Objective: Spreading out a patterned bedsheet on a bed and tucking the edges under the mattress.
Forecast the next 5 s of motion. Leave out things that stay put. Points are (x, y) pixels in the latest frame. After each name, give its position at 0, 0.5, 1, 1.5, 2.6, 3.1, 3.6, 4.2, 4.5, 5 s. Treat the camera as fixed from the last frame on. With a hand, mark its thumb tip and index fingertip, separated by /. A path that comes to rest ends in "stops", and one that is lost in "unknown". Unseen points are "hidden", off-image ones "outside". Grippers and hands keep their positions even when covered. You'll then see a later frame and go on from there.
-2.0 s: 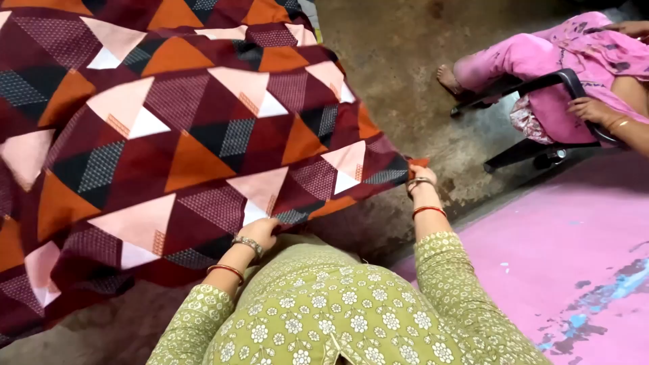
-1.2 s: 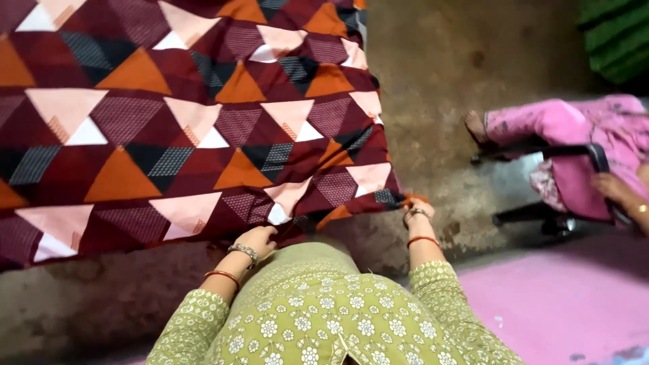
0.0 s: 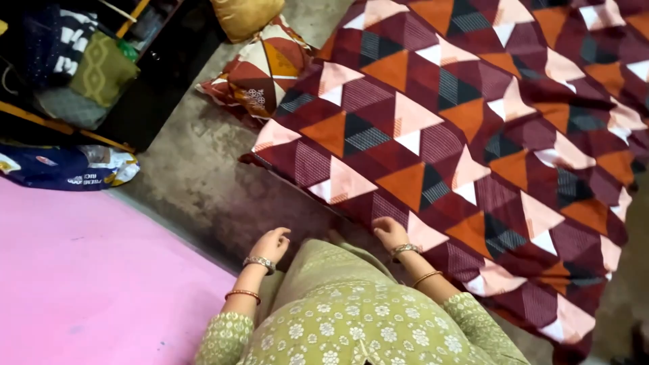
maroon triangle-patterned bedsheet: (467, 137) (467, 137) (467, 137) (467, 137) (467, 137) (467, 137) (467, 137) (467, 137) (467, 137) outside
left hand: (288, 239)/(289, 229) (237, 172)/(238, 163) (185, 92)/(190, 87) (134, 50)/(141, 47) outside outside outside outside outside outside
right hand: (373, 229)/(373, 221) (314, 143)/(311, 137) (264, 135)/(264, 122) (252, 131)/(262, 122) outside outside outside outside outside outside

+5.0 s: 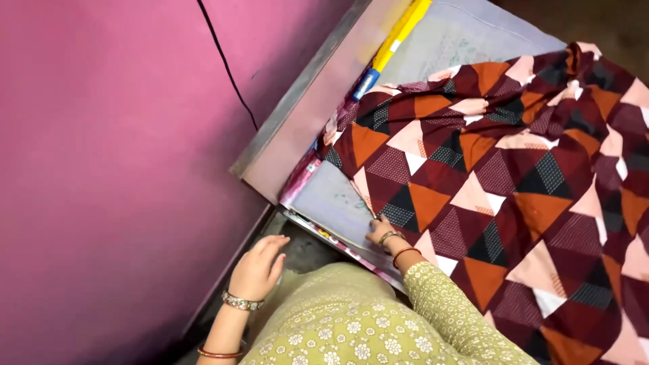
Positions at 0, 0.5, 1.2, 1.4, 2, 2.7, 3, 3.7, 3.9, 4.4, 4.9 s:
maroon triangle-patterned bedsheet: (517, 203) (512, 198) (527, 165) (529, 170) (513, 177) (512, 172) (505, 159) (516, 245) stops
small blue plastic case: (365, 83) (365, 83) (365, 83) (365, 83) (365, 83) (365, 83) (365, 83) (365, 83) (357, 93) (344, 156) (466, 241)
left hand: (283, 255)/(286, 239) (298, 207)/(304, 192) (345, 159)/(326, 144) (320, 159)/(316, 136) (299, 201)/(302, 172) (317, 71)/(305, 31) (326, 55)/(311, 38) (328, 50)/(314, 36) (331, 50)/(317, 37) (326, 51)/(310, 37) (321, 63)/(300, 51)
right hand: (363, 237)/(368, 221) (342, 215)/(352, 209) (368, 224)/(352, 216) (358, 228)/(356, 230) (349, 176)/(352, 164) (347, 168)/(346, 164) (358, 132)/(356, 130) (359, 81)/(372, 54) (359, 84)/(372, 61) (352, 135)/(362, 135) (492, 232)/(479, 234)

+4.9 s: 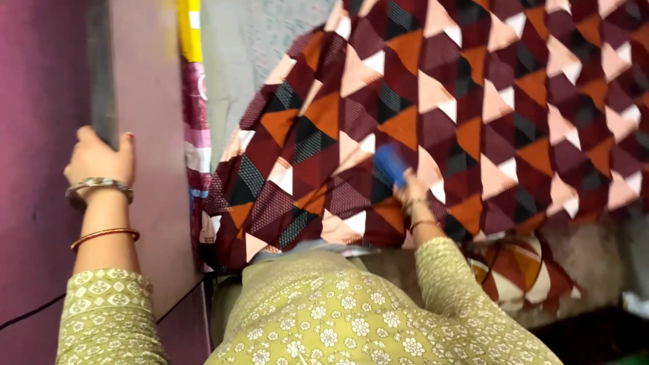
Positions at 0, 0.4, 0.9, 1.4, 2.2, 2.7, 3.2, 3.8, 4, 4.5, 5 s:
maroon triangle-patterned bedsheet: (436, 122) (436, 122) (374, 165) (355, 158) (329, 129) (320, 133) (324, 138) (327, 129) (333, 125) (327, 118) (332, 116)
small blue plastic case: (390, 165) (467, 108) stops
thin grey-blue mattress: (259, 35) (259, 35) (259, 35) (259, 35) (259, 35) (259, 35) (259, 35) (259, 35) (259, 35) (228, 50) (235, 48)
left hand: (131, 134)/(90, 136) (140, 155)/(107, 109) (239, 257)/(212, 238) (231, 265)/(233, 276) (229, 283)/(233, 285) (190, 288)/(192, 291) (201, 268)/(200, 267) (237, 242)/(205, 237) (234, 233)/(203, 237) (273, 235)/(241, 217) (254, 225)/(245, 214)
right hand: (410, 164)/(401, 171) (362, 211)/(361, 208) (278, 268)/(276, 262) (283, 241)/(278, 236) (223, 185)/(220, 181) (176, 176)/(177, 173) (189, 209)/(172, 194) (238, 235)/(224, 233) (249, 228)/(237, 228) (207, 208)/(203, 195) (192, 228)/(198, 232)

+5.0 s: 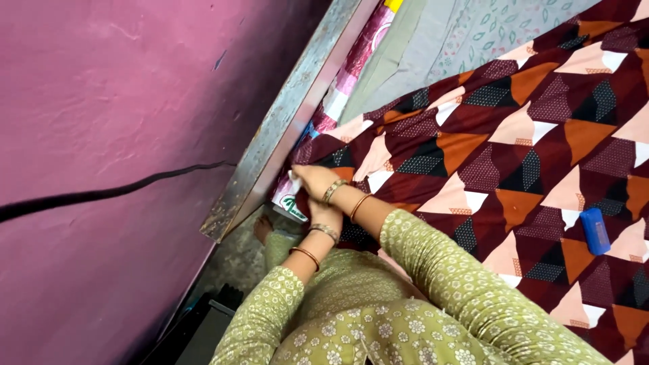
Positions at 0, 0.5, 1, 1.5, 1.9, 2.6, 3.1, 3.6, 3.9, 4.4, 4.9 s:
maroon triangle-patterned bedsheet: (497, 167) (493, 179) (502, 190) (543, 227) (528, 263) (528, 263) (528, 263) (528, 263) (528, 263) (528, 263) (580, 162)
left hand: (338, 203)/(336, 187) (318, 211)/(310, 191) (301, 208)/(287, 198) (286, 259)/(275, 238) (260, 284)/(262, 263) (236, 325)/(231, 312) (284, 356)/(275, 346) (296, 358)/(293, 353) (309, 348)/(306, 344) (307, 317)/(312, 314) (372, 150)/(365, 141)
right hand: (295, 172)/(294, 176) (335, 192)/(327, 187) (373, 229)/(367, 224) (363, 276)/(360, 272) (324, 306)/(329, 303) (316, 363)/(322, 359) outside outside outside (547, 361)/(544, 336) (504, 68)/(499, 61)

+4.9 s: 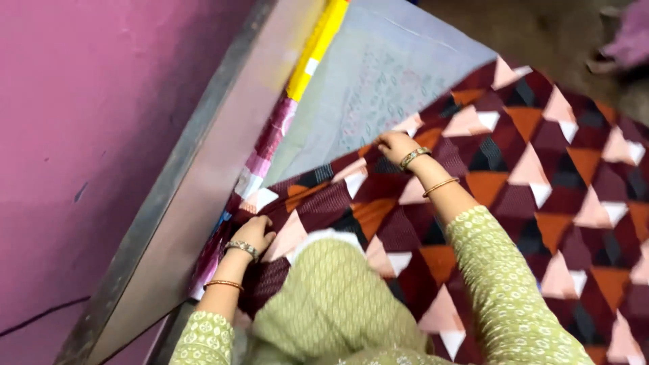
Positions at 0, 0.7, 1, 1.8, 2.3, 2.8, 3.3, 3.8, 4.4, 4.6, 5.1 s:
maroon triangle-patterned bedsheet: (487, 208) (433, 215) (408, 186) (415, 161) (393, 157) (395, 158) (395, 162) (390, 236) (442, 311) (440, 315) (454, 329)
thin grey-blue mattress: (380, 86) (380, 86) (380, 86) (380, 86) (372, 59) (365, 65) (373, 69) hidden hidden hidden hidden
left hand: (276, 234)/(271, 225) (286, 202)/(274, 180) (262, 182)/(258, 178) (263, 245)/(237, 241) (273, 249)/(255, 236) (257, 281)/(238, 284) (221, 311)/(220, 314) (209, 336)/(208, 325) (227, 338)/(227, 332) (214, 341)/(212, 336) outside
right hand: (378, 146)/(374, 141) (409, 135)/(408, 134) (397, 71)/(399, 74) (315, 172)/(303, 155) (273, 178)/(268, 171) (274, 187)/(286, 183) (329, 197)/(328, 188) (479, 351)/(475, 334) outside outside outside

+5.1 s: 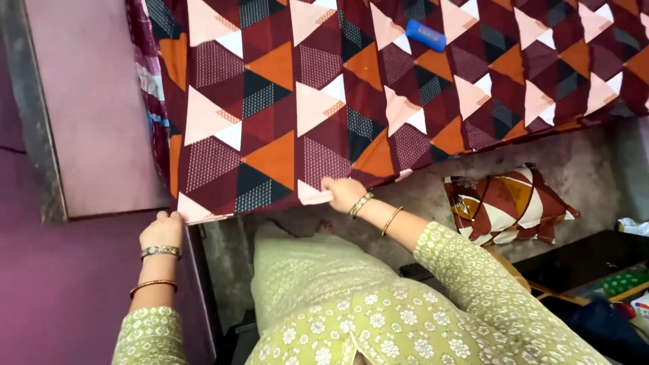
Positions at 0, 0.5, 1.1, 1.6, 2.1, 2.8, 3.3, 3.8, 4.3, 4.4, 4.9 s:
maroon triangle-patterned bedsheet: (385, 91) (384, 106) (349, 131) (348, 121) (348, 121) (349, 85) (344, 83) (341, 92) (330, 81) (326, 76) (326, 74)
left hand: (174, 218)/(174, 219) (163, 261)/(165, 260) (165, 267)/(166, 267) (177, 266)/(176, 256) (204, 196)/(207, 198) (192, 149)/(195, 151) (185, 130)/(185, 127) (190, 172)/(190, 167) (177, 129)/(179, 126) (178, 118)/(181, 115) (174, 155)/(171, 146)
right hand: (327, 194)/(325, 190) (320, 245)/(314, 238) (315, 251)/(312, 247) (306, 269)/(304, 265) (294, 186)/(290, 185) (327, 118)/(315, 121) (327, 112)/(318, 110) (317, 143)/(312, 145) (270, 177)/(268, 173) (249, 181)/(249, 178) (260, 183)/(261, 176)

